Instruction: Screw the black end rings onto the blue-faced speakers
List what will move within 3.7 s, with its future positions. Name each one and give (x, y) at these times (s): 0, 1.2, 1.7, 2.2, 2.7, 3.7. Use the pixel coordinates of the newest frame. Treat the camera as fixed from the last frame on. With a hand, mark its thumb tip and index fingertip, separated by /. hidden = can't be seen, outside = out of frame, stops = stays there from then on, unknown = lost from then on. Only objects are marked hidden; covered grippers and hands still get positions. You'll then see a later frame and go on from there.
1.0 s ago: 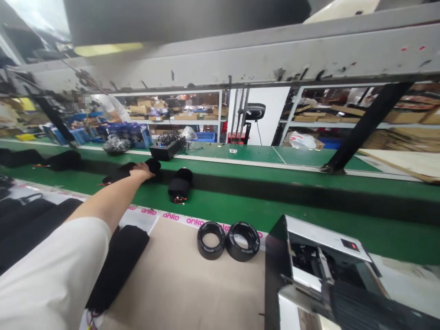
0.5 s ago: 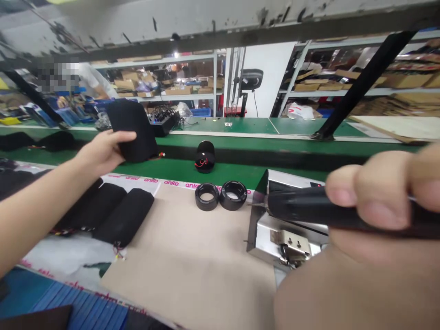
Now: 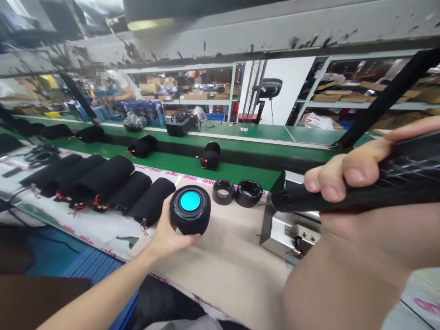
black speaker with blue face: (190, 209) (186, 218) (181, 228) (178, 241) (176, 231) (176, 230)
black corded electric screwdriver: (371, 185) (233, 203) (288, 274) (218, 247) (291, 277) (244, 269)
black end ring: (223, 188) (212, 196) (228, 260) stops
left hand: (201, 231)/(180, 194) (193, 239)/(185, 198) (181, 256)/(185, 200) (192, 270)/(169, 212) (190, 264)/(166, 205) (189, 259)/(167, 204)
right hand: outside/(380, 139) (225, 215)/(227, 200) (252, 276)/(265, 256) (200, 264)/(214, 239) (268, 286)/(272, 263) (252, 284)/(243, 264)

